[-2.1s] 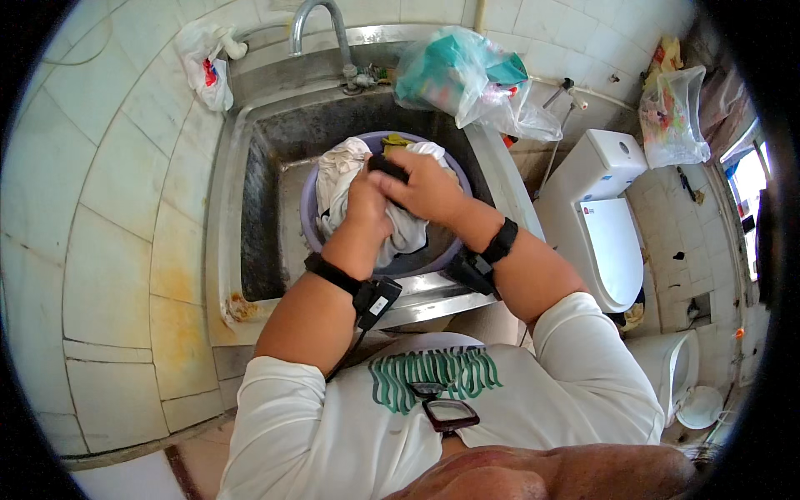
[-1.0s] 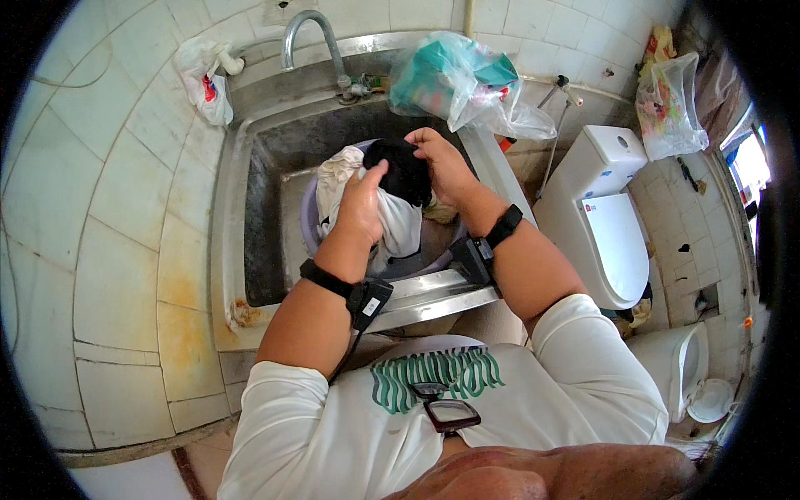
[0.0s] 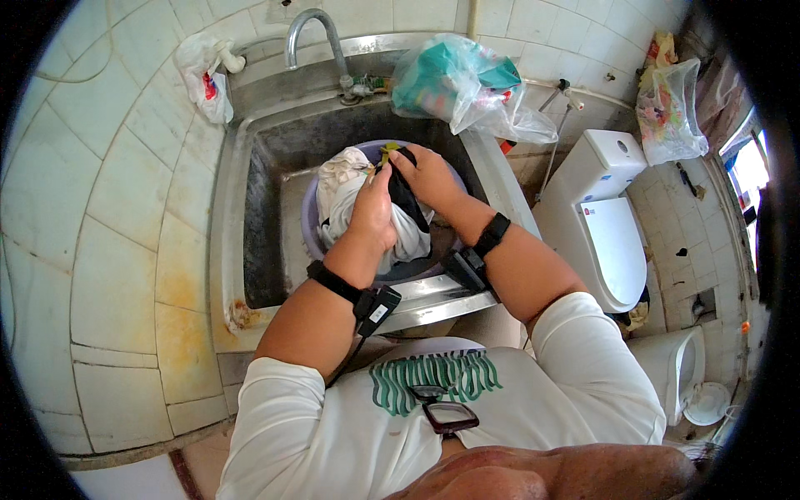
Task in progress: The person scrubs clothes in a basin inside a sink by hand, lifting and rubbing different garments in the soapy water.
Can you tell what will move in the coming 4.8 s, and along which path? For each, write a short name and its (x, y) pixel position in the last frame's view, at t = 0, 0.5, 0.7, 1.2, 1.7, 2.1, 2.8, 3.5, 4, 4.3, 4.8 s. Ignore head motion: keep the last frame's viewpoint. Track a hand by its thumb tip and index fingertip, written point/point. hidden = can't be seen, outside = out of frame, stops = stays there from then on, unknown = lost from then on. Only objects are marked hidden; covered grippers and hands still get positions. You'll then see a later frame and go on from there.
white shirt with black trim: (392, 212) (395, 215) (396, 215) (394, 221) (393, 215) (395, 219) (394, 190) (396, 175) (378, 146) (388, 182) (379, 225)
left hand: (383, 162)/(399, 161) (386, 165)/(403, 166) (389, 165)/(402, 165) (399, 174)/(409, 171) (378, 162)/(403, 163) (380, 164)/(405, 169) (363, 160)/(367, 149) (347, 161)/(348, 170) (293, 63)/(290, 68) (371, 186)/(358, 182) (382, 213)/(398, 192)
right hand: (393, 155)/(401, 154) (393, 155)/(400, 155) (396, 156)/(405, 157) (387, 170)/(403, 165) (381, 167)/(391, 162) (378, 176)/(392, 177) (419, 155)/(405, 134) (454, 123)/(449, 111) (440, 125)/(436, 101) (429, 150)/(416, 136) (427, 229)/(405, 212)

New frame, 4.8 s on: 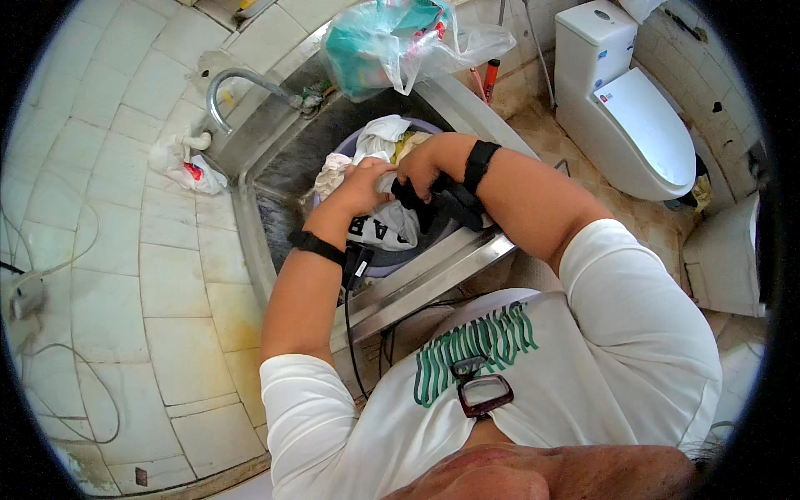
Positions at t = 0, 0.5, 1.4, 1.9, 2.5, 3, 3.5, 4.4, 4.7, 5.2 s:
white shirt with black trim: (388, 210) (363, 196) (367, 188) (368, 195) (356, 193) (354, 200) (358, 200) (372, 194) (373, 188) (371, 181)
left hand: (387, 197)/(392, 172) (298, 186)/(295, 183) (399, 182)/(398, 179) (346, 155)/(375, 156) (354, 162)/(380, 151) (361, 162)/(385, 151) (373, 164)/(393, 155) (363, 155)/(379, 149) (346, 160)/(342, 157) (387, 176)/(376, 155)
right hand: (430, 194)/(407, 186) (429, 192)/(425, 195) (443, 211)/(443, 210) (373, 156)/(352, 151) (356, 167)/(367, 158) (350, 179)/(364, 170) (354, 180)/(370, 174) (368, 138)/(379, 143) (366, 151)/(363, 133) (369, 136)/(363, 131)

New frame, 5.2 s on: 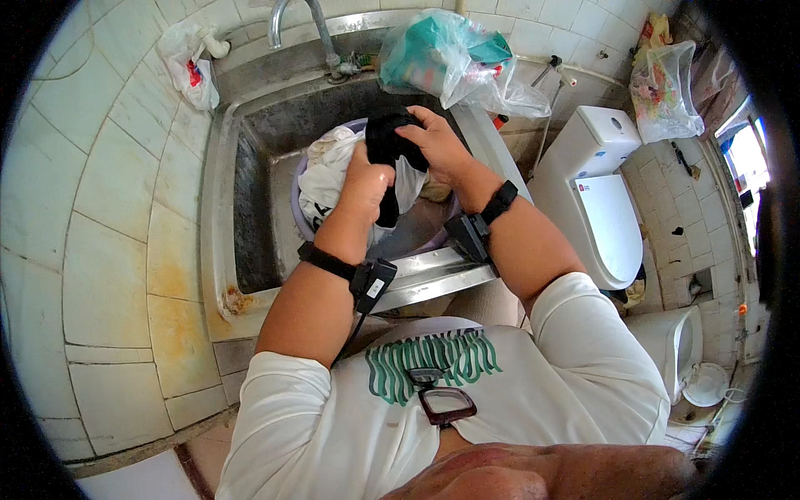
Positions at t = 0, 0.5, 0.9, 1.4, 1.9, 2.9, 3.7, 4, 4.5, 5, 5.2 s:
white shirt with black trim: (375, 169) (374, 169) (361, 181) (356, 182) (359, 183) (368, 182) (373, 180) (372, 175) (369, 177) (366, 176) (361, 180)
left hand: (393, 171)/(388, 147) (388, 143)/(393, 142) (360, 145)/(384, 144) (360, 145)/(386, 143) (360, 146)/(385, 148) (399, 213)/(392, 205) (377, 188)/(390, 176) (349, 147)/(356, 138) (365, 142)/(385, 141) (347, 141)/(369, 142) (369, 144)/(390, 145)
right hand: (398, 126)/(392, 119) (400, 121)/(401, 107) (366, 163)/(374, 148) (365, 168)/(378, 164) (365, 160)/(375, 161) (403, 202)/(401, 204) (415, 219)/(412, 214) (392, 167)/(393, 168) (369, 148)/(377, 146) (366, 160)/(372, 143) (365, 153)/(377, 143)

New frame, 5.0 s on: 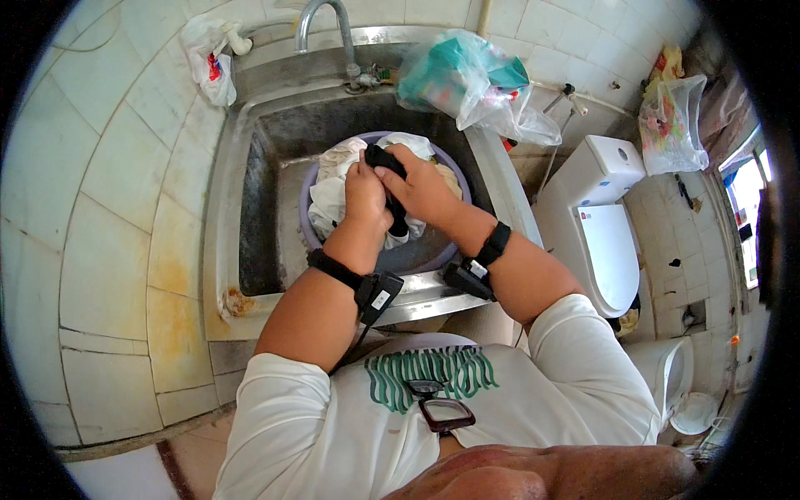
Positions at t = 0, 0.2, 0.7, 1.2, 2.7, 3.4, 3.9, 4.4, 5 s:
left hand: (361, 152)/(383, 156) (383, 158)/(403, 161) (372, 160)/(390, 161) (379, 167)/(397, 164) (379, 161)/(401, 163) stops
right hand: (380, 174)/(386, 157) (379, 167)/(392, 158) (373, 185)/(381, 176) (384, 170)/(397, 173) (393, 161)/(402, 167) (391, 164)/(403, 159) (395, 159)/(406, 162) (395, 156)/(406, 160) (390, 163)/(400, 167)

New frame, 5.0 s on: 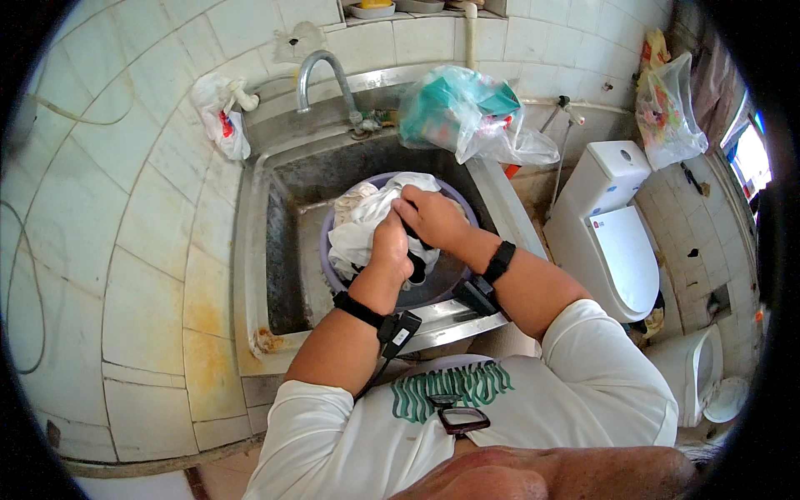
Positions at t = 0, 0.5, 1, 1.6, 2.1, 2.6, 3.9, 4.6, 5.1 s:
white shirt with black trim: (382, 230) (383, 232) (385, 230) (390, 229) (381, 228) (378, 231) (387, 227) (396, 230) (402, 209)
left hand: (393, 203)/(413, 204) (396, 204)/(416, 208) (395, 201)/(415, 205) (367, 195)/(372, 193) (389, 199)/(407, 198) (381, 203)/(401, 202) (400, 197)/(410, 197) (408, 198)/(400, 198) (411, 242)/(396, 237)
right hand: (397, 205)/(408, 207) (402, 202)/(412, 205) (409, 188)/(417, 193) (396, 198)/(393, 199) (396, 198)/(409, 202) (391, 211)/(401, 213) (410, 188)/(414, 198) (413, 195)/(416, 182) (431, 171)/(429, 154)

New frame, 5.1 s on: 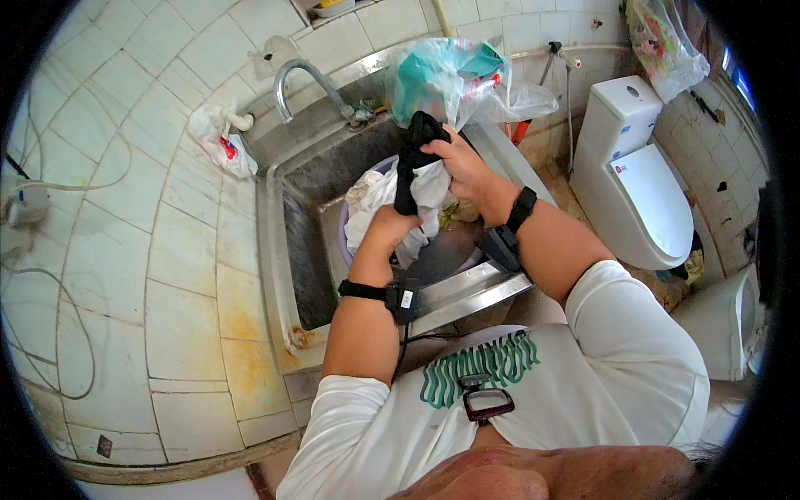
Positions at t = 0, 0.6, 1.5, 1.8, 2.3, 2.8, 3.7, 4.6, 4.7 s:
white shirt with black trim: (408, 190) (402, 218) (401, 210) (399, 212) (399, 205) (395, 206) (402, 210) (397, 217) (398, 218)
left hand: (424, 220)/(410, 217) (406, 247)/(425, 234) (435, 251)/(428, 241) (427, 217)/(420, 214) (398, 189)/(393, 187) (388, 174)/(403, 173) (388, 182)/(405, 174) (389, 186)/(412, 181) (390, 187)/(412, 181)
right hand: (424, 147)/(420, 131) (458, 239)/(440, 228) (464, 255)/(454, 245) (464, 248)/(460, 240) (423, 186)/(423, 183) (408, 172)/(403, 171) (396, 189)/(405, 179) (398, 207)/(403, 200) (395, 215)/(401, 207)

